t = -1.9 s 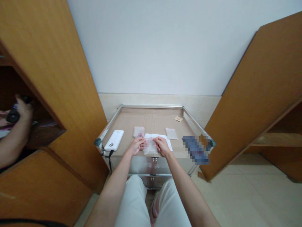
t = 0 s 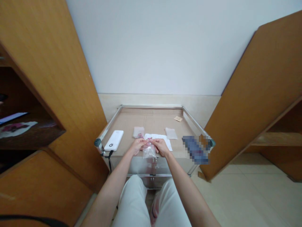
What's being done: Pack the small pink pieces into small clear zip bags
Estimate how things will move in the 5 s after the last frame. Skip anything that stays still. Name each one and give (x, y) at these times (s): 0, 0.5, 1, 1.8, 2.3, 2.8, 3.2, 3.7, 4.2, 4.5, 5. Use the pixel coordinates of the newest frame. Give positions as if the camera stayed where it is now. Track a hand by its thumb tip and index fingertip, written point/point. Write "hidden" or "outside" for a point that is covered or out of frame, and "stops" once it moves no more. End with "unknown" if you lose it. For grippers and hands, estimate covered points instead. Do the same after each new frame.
small clear zip bag: (150, 151) (150, 149) (151, 144) (150, 141) (163, 128) (170, 133) stops
left hand: (149, 141)/(148, 143) (147, 138)/(147, 142) (147, 140)/(147, 142) (144, 136)/(145, 139) (143, 137)/(145, 139) (143, 137)/(145, 139) (144, 137)/(146, 139) (145, 138)/(146, 140) (142, 135)/(143, 135) stops
right hand: (151, 140)/(151, 145) (153, 138)/(153, 145) (156, 135)/(154, 142) (155, 136)/(153, 136) (166, 126)/(166, 126) (170, 131)/(171, 130) (174, 132)/(172, 127) (161, 136)/(159, 136) stops

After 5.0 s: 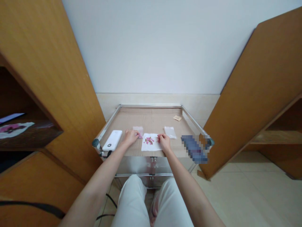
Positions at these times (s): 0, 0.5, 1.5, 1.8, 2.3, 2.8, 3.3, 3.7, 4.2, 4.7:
small clear zip bag: (138, 131) (136, 127) (143, 137) stops
left hand: (139, 135)/(141, 135) (136, 128)/(135, 128) (139, 140)/(137, 133) (139, 141)/(137, 134) (139, 140)/(140, 139) (140, 139)/(141, 137) (140, 139)/(140, 141) (141, 140)/(140, 142) (139, 139)/(139, 139) (139, 139)/(139, 139)
right hand: (160, 136)/(158, 136) (160, 136)/(158, 136) (159, 136)/(156, 135) (149, 137)/(147, 138) (142, 138)/(142, 140) (143, 138)/(142, 142) (141, 139)/(142, 141) (138, 138)/(142, 139) (146, 136)/(143, 134) (146, 137)/(145, 138)

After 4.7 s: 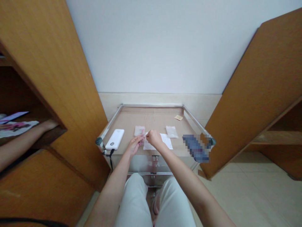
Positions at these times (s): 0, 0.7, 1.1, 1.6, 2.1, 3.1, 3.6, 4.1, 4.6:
left hand: (142, 138)/(142, 138) (144, 140)/(144, 135) (141, 139)/(143, 136) (141, 141)/(142, 131) (141, 140)/(143, 132) (140, 138)/(139, 135) stops
right hand: (148, 136)/(148, 137) (144, 131)/(146, 135) (147, 137)/(145, 135) (148, 141)/(146, 140) (146, 140)/(149, 140) (152, 130)/(150, 132) (160, 129)/(156, 127) stops

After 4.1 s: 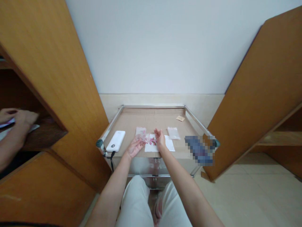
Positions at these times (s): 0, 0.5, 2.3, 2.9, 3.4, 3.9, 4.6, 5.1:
small clear zip bag: (142, 139) (142, 139) (152, 136) (153, 136) (154, 136) (153, 136) (153, 136) (143, 138)
left hand: (141, 141)/(140, 137) (141, 141)/(140, 137) (154, 139)/(151, 131) (154, 138)/(155, 132) (154, 134)/(155, 133) (155, 135)/(153, 131) (154, 134)/(152, 131) (142, 139)/(144, 132)

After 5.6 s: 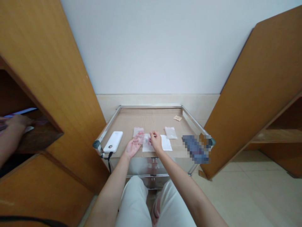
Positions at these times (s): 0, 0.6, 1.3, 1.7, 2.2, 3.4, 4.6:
small clear zip bag: (144, 139) (143, 141) (145, 140) (147, 146) (146, 142) (146, 147) (146, 149)
left hand: (139, 140)/(141, 131) (137, 137)/(140, 132) (138, 137)/(142, 132) (138, 136)/(143, 136) (141, 139)/(140, 139) (143, 139)/(143, 140) (146, 142)/(145, 143)
right hand: (150, 133)/(150, 135) (146, 137)/(146, 140) (149, 133)/(148, 135) (144, 136)/(143, 139) (149, 134)/(151, 138) (151, 138)/(153, 143) (149, 141)/(150, 143)

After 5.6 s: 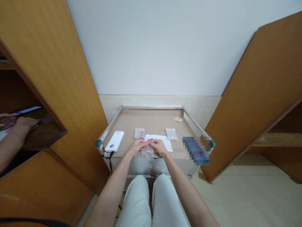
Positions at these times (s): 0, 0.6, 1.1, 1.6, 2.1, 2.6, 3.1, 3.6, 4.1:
small clear zip bag: (147, 151) (148, 152) (148, 151) (148, 149) (149, 147) (149, 143) (150, 142) (149, 140) (170, 132)
left hand: (149, 144)/(147, 144) (149, 144)/(148, 144) (148, 142)/(147, 144) (146, 140)/(146, 141) (145, 140)/(145, 141) (146, 140)/(146, 141) (147, 141)/(146, 143) (146, 139)/(146, 142) (144, 138)/(145, 141)
right hand: (149, 143)/(149, 144) (149, 143)/(149, 145) (149, 141)/(149, 145) (151, 139)/(151, 143) (152, 139)/(152, 143) (156, 135)/(152, 139) (157, 135)/(153, 136) (155, 135)/(152, 136) (169, 128)/(172, 126)

